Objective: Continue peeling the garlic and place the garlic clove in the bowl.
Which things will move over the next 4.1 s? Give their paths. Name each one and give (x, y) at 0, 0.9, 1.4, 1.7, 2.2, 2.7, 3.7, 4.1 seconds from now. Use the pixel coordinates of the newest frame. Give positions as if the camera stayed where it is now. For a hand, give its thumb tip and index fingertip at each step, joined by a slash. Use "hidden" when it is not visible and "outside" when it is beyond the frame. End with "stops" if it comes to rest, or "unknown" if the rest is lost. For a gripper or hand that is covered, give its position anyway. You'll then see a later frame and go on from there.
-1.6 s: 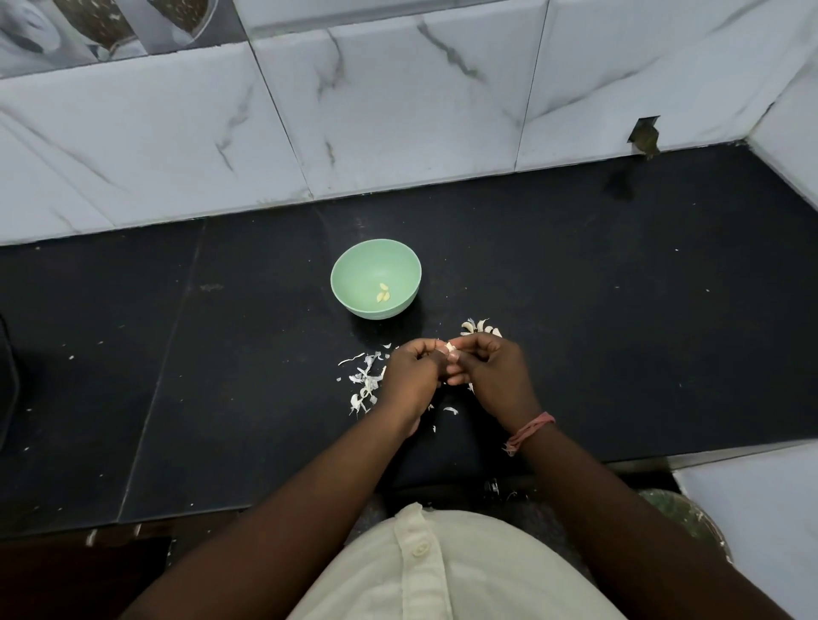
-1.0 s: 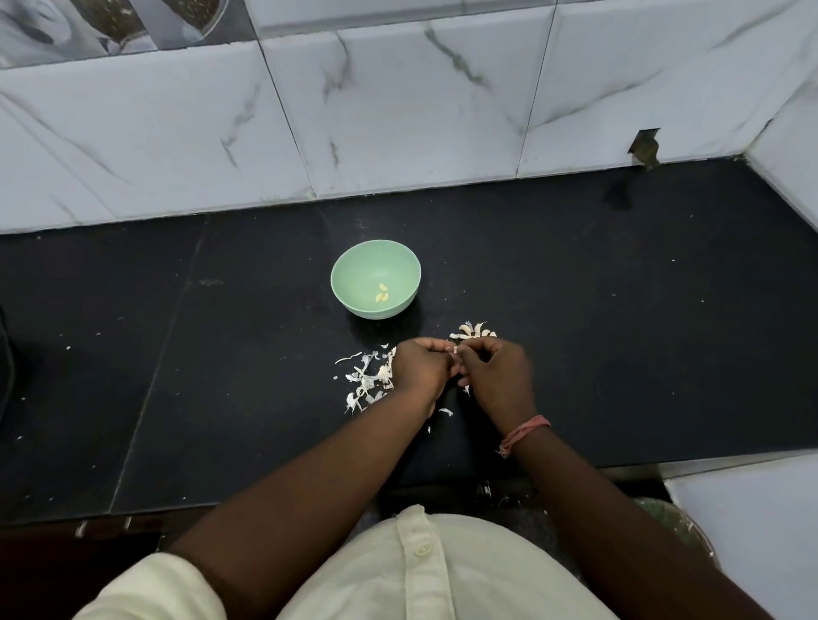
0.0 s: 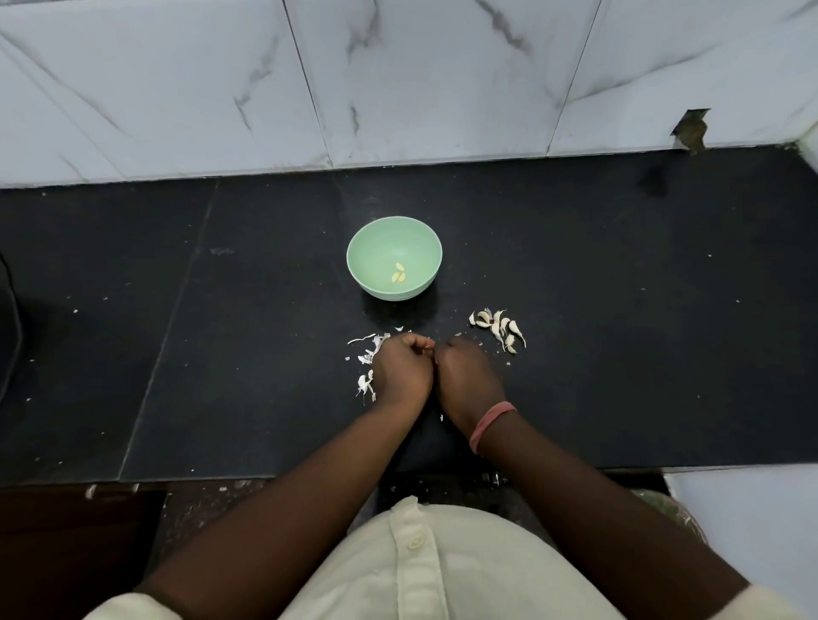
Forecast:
garlic clove: hidden (442, 348) (459, 349) (466, 345) (462, 343) (451, 346) (441, 342) (438, 327)
left hand: (423, 355)/(437, 344) (439, 354)/(441, 352) (456, 350)/(454, 348) (458, 354)/(458, 346) (436, 352)/(443, 341) (445, 349)/(448, 349) (437, 351)/(440, 347) (437, 336)/(437, 326)
right hand: (445, 359)/(438, 360) (451, 353)/(446, 356) (459, 360)/(459, 349) (464, 357)/(463, 347) (465, 354)/(460, 340) (458, 354)/(461, 342) (449, 343)/(443, 341) (443, 336)/(438, 331)

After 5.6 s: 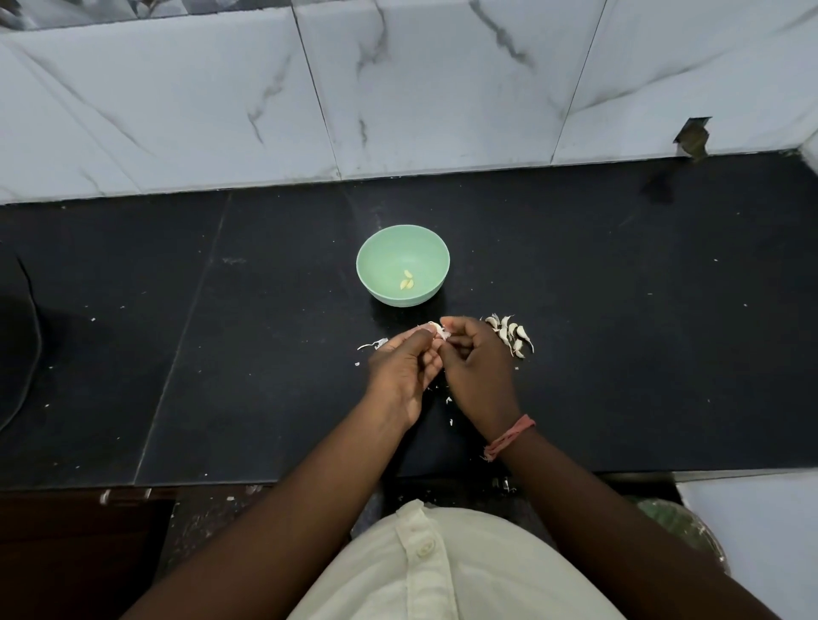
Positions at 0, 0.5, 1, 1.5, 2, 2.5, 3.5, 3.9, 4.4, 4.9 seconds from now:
left hand: (436, 330)/(437, 328) (439, 335)/(439, 327) (439, 343)/(443, 333) (435, 332)/(436, 321) (444, 346)/(440, 336) (430, 348)/(435, 341) (436, 342)/(438, 340) (435, 349)/(439, 344) (436, 343)/(443, 344) (431, 337)/(438, 337)
right hand: (446, 344)/(440, 325) (456, 340)/(441, 338) (464, 353)/(453, 354) (462, 338)/(453, 330) (455, 344)/(452, 335) (447, 347)/(447, 338) (451, 345)/(444, 348) (449, 344)/(443, 340) (450, 342)/(441, 337) (452, 338)/(446, 331)

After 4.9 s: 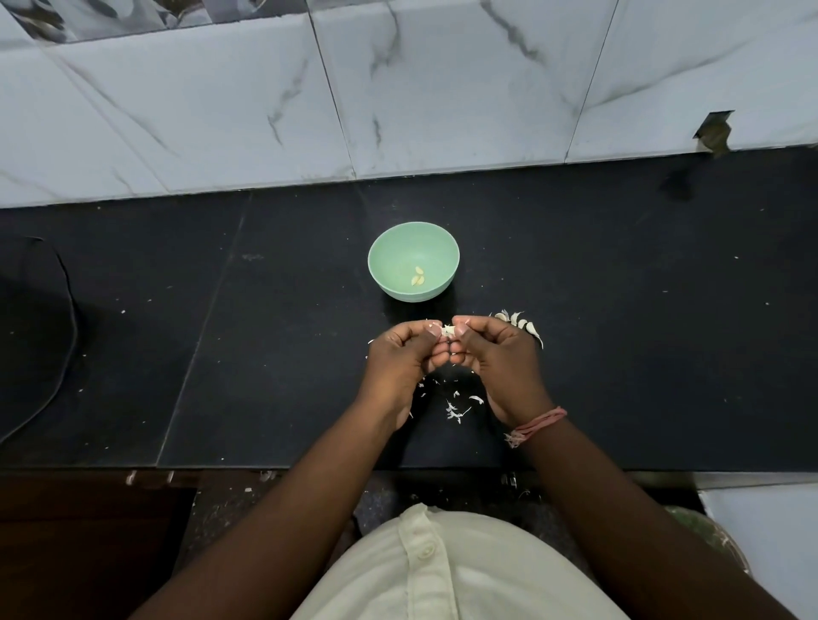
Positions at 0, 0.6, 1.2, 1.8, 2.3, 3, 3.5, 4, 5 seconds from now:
garlic clove: (449, 331) (446, 332) (446, 328) (449, 331) (445, 333) (443, 325) (443, 327) (443, 321) (435, 317)
left hand: (437, 330)/(445, 330) (441, 339)/(448, 335) (440, 332)/(453, 336) (413, 357)/(422, 340) (441, 336)/(441, 336) (437, 330)/(442, 329) (438, 326)/(442, 327) (440, 329)/(438, 326) (430, 322)/(439, 312)

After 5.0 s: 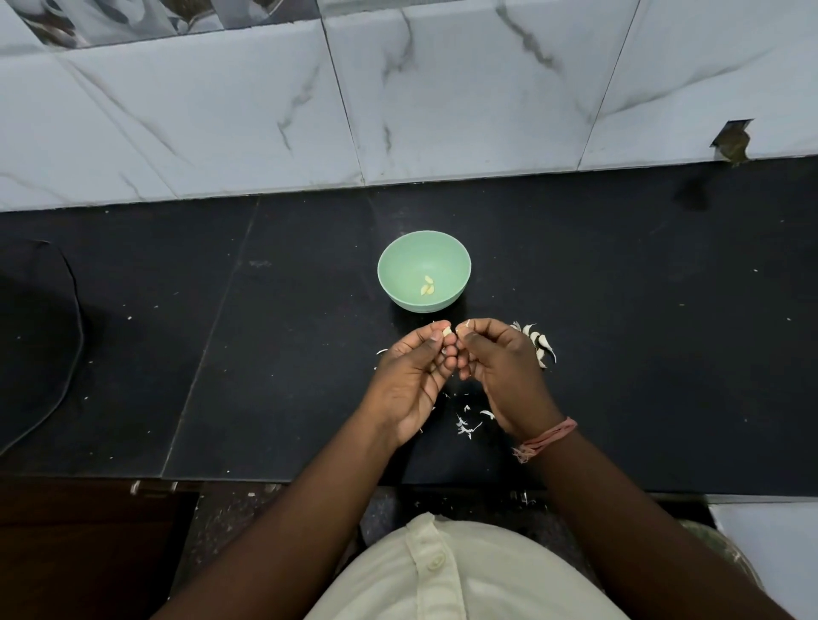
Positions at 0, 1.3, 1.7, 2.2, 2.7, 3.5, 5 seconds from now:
garlic clove: (447, 331) (432, 340) (436, 341) (433, 336) (433, 341) (445, 347) (439, 344)
left hand: (443, 337)/(452, 326) (426, 341)/(425, 331) (430, 342)/(431, 333) (427, 339)/(429, 330) (429, 342)/(436, 341) (442, 351)/(447, 344) (436, 348)/(441, 341)
right hand: (463, 339)/(455, 336) (441, 349)/(442, 354) (443, 353)/(450, 358) (456, 337)/(449, 334) (446, 346)/(433, 312) (448, 349)/(451, 340) (444, 342)/(442, 350)

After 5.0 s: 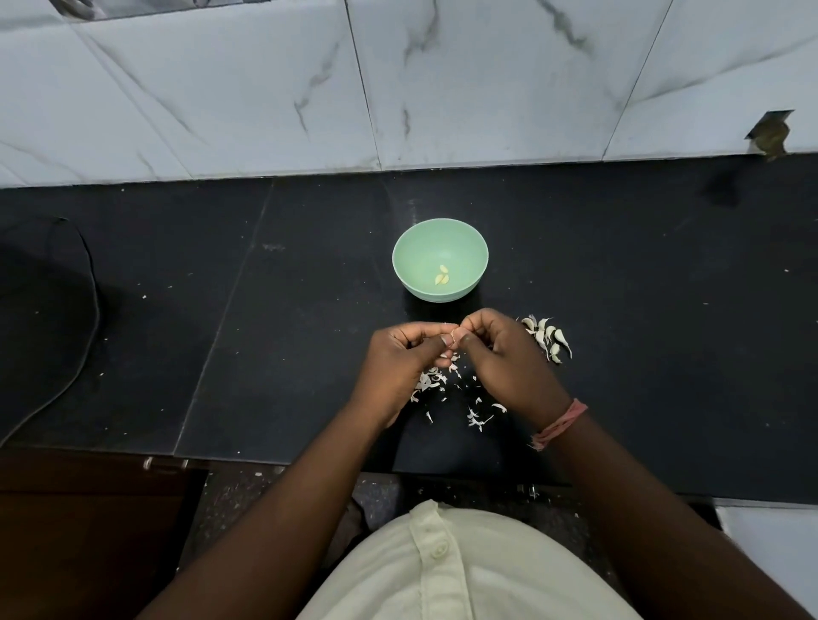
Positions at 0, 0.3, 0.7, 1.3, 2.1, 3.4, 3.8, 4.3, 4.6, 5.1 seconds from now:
garlic clove: (454, 335) (454, 337) (456, 339) (445, 328) (443, 334) (448, 321) (453, 314) (441, 317) (446, 313) (450, 282)
left hand: (452, 338)/(456, 331) (453, 341)/(458, 333) (457, 343)/(463, 333) (446, 336)/(452, 323) (442, 333)/(451, 331) (440, 322)/(453, 329) (445, 324)/(447, 320) (432, 320)/(444, 331) (437, 313)/(443, 313) (421, 320)/(432, 315)
right hand: (459, 333)/(457, 341) (460, 335)/(462, 346) (468, 335)/(467, 343) (465, 336)/(466, 344) (469, 334)/(481, 344) (457, 322)/(451, 315) (460, 314)/(456, 313) (449, 318)/(442, 322) (449, 309)/(445, 316) (444, 272)/(446, 288)

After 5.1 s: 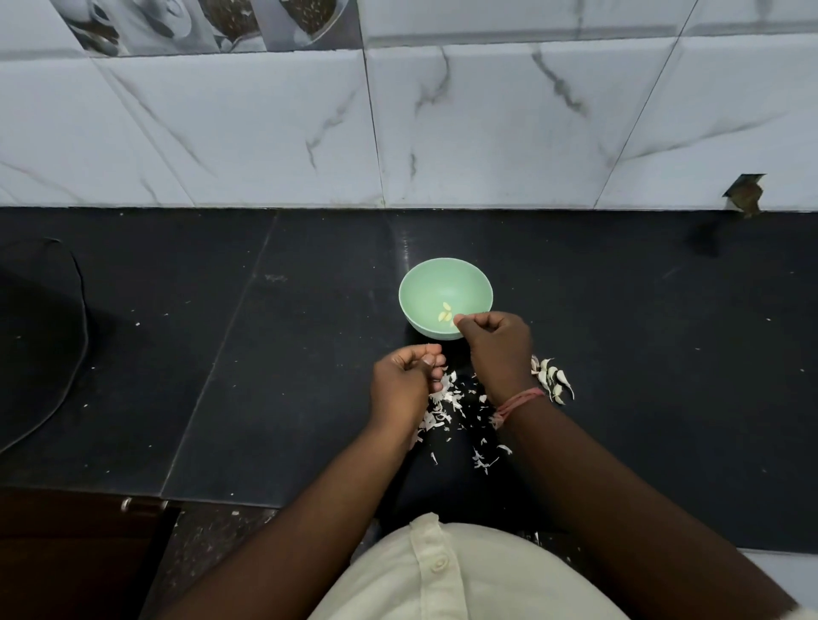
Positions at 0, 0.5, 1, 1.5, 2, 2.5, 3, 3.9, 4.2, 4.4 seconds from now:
garlic clove: (456, 321) (431, 319) stops
garlic clove: hidden hidden hidden (530, 424) (505, 410) (489, 404) (491, 381) (487, 372) (487, 368) (483, 367)
left hand: (429, 359)/(440, 354) (421, 374)/(439, 358) (454, 373)/(458, 363) (494, 410)/(503, 400) (499, 415)/(504, 411) (485, 402)/(487, 401) (484, 390)/(490, 392) (482, 380)/(485, 396) (480, 372)/(487, 379) (482, 367)/(485, 375)
right hand: (454, 312)/(456, 328) (457, 330)/(452, 337) (497, 390)/(492, 387) (541, 419)/(531, 411) (511, 414)/(510, 409) (492, 411)/(484, 401) (498, 390)/(494, 387) (489, 381)/(484, 376) (491, 375)/(485, 370) (488, 371)/(482, 368)

